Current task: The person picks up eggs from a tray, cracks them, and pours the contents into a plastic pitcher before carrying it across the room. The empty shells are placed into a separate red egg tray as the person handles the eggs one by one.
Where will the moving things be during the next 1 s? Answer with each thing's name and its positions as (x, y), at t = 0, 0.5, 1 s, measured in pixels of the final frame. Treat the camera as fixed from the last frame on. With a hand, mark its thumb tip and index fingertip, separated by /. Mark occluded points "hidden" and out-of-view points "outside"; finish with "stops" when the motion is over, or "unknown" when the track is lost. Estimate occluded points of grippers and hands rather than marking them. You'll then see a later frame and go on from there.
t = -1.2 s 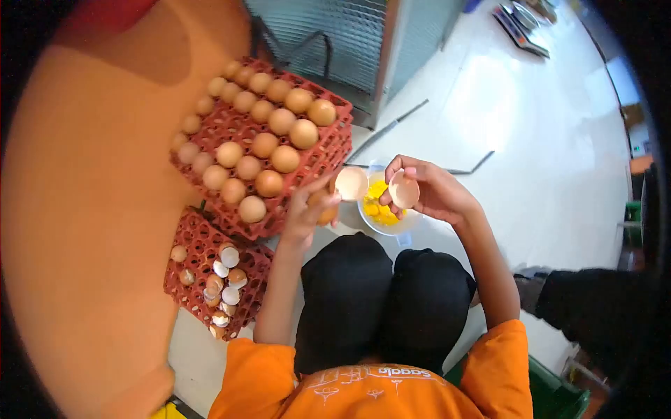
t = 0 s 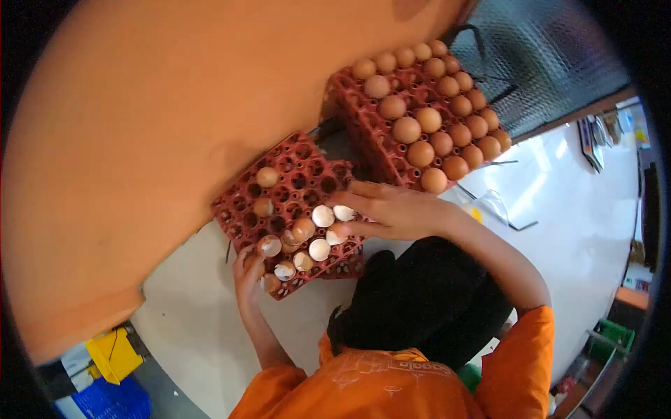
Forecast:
whole brown egg: hidden (274, 231) (419, 91)
left hand: (262, 253)/(256, 246) (275, 209)/(263, 197) (427, 102)/(429, 83)
right hand: (348, 234)/(336, 204) (529, 240)/(523, 240) (482, 261)/(475, 261)

